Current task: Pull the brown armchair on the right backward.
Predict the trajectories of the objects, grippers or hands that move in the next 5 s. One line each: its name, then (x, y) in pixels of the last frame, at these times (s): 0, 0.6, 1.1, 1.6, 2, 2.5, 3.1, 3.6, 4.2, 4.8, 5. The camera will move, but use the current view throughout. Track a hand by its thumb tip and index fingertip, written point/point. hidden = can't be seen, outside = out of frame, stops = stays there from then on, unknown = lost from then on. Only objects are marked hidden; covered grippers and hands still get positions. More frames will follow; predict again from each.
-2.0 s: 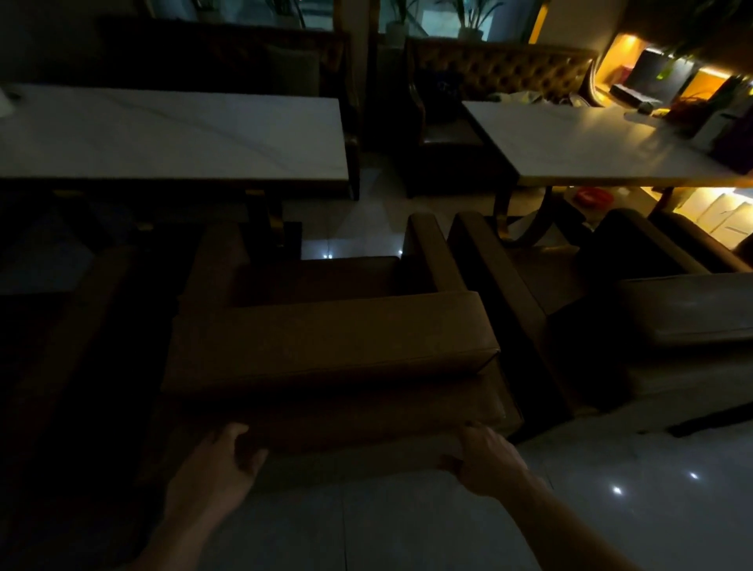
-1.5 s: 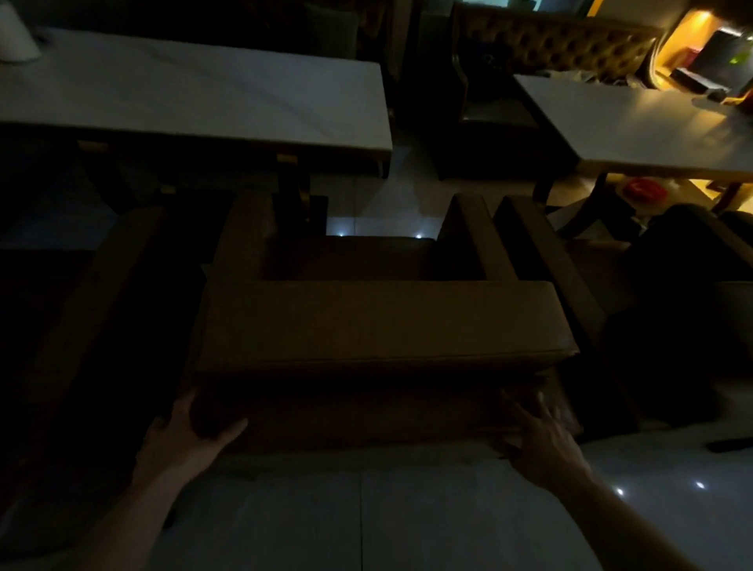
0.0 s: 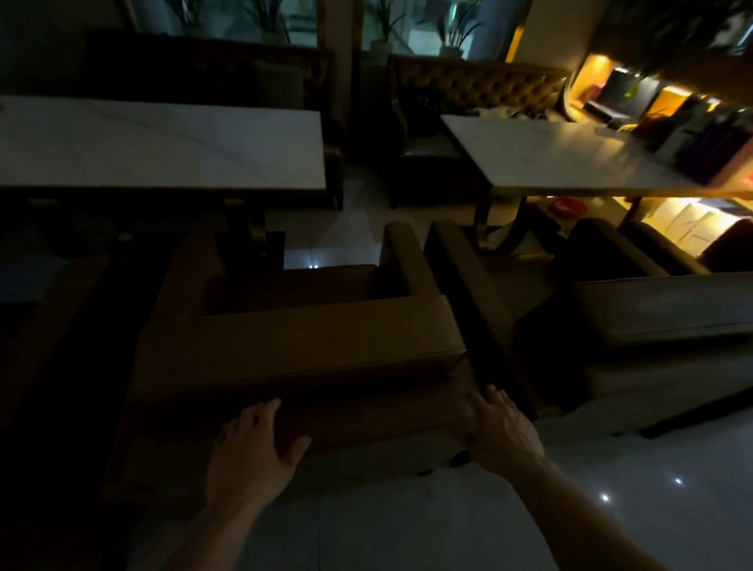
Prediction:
brown leather armchair: (624, 306) (624, 306) (624, 306) (624, 306) (610, 306) (611, 308) (614, 313) (604, 305) (611, 307) stops
left hand: (310, 429)/(279, 395) (601, 442)/(551, 381) (649, 399)/(602, 354) (632, 397)/(593, 352) (614, 399)/(585, 350) (619, 401)/(594, 362) (616, 407)/(592, 365) (590, 392)/(568, 350) (597, 397)/(574, 360) stops
right hand: (456, 427)/(465, 382) (681, 468)/(674, 406) (698, 399)/(694, 362) (684, 388)/(671, 349) (667, 385)/(655, 349) (675, 389)/(660, 362) (675, 390)/(656, 357) (654, 378)/(638, 347) (659, 378)/(643, 347) stops

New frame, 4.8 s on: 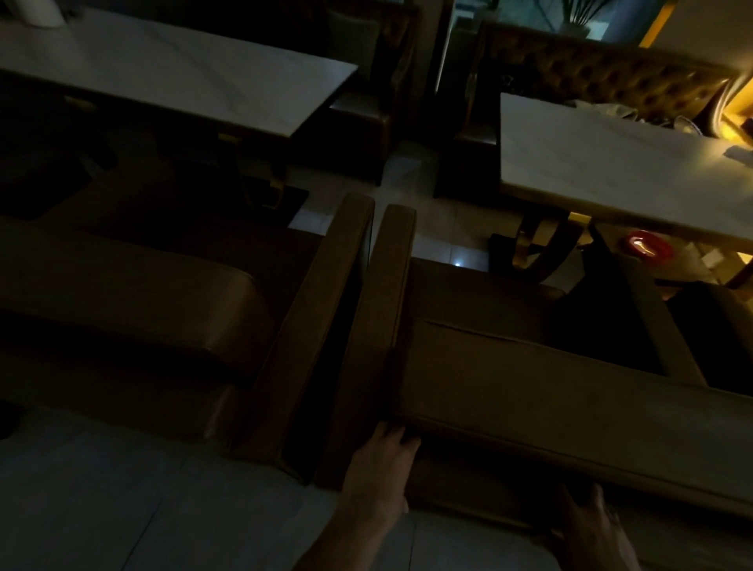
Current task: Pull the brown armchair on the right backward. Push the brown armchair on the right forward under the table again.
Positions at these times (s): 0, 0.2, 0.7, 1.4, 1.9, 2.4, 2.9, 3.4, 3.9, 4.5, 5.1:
brown leather armchair: (571, 379) (572, 381) (576, 378) (568, 371) outside stops
brown leather armchair: (732, 324) (732, 324) (732, 324) (732, 324) (732, 324) (732, 324) (732, 324) (732, 324) (732, 324) outside outside
left hand: (406, 504)/(418, 434) (406, 508)/(417, 438) (405, 491)/(413, 428) (401, 469)/(415, 420) (424, 521)/(421, 465) outside/(682, 516) outside outside outside outside outside
right hand: (522, 514)/(544, 451) (522, 523)/(549, 458) (529, 528)/(551, 472) (522, 500)/(555, 454) (534, 554)/(560, 497) outside outside outside outside outside outside

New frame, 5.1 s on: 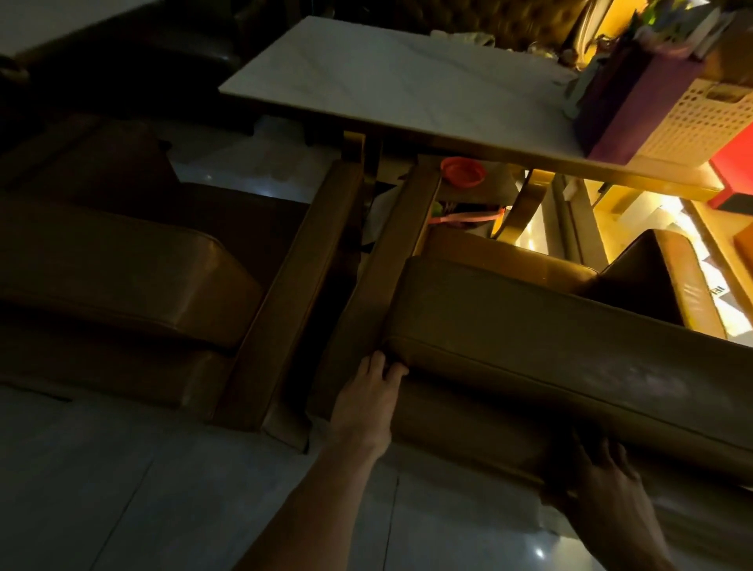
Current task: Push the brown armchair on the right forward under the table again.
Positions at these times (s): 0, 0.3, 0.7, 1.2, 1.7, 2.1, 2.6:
brown leather armchair: (559, 330) (563, 328) (569, 364) (567, 361) (562, 341) (568, 336) (569, 339)
left hand: (387, 431)/(406, 365) (388, 435)/(406, 374) (399, 520)/(406, 435) (399, 494)/(408, 413) (405, 467)/(412, 390) stops
right hand: (533, 493)/(570, 419) (538, 493)/(572, 423) (560, 558)/(586, 470) (557, 535)/(596, 451) (557, 500)/(595, 427) (560, 506)/(596, 432) (553, 509)/(599, 439)

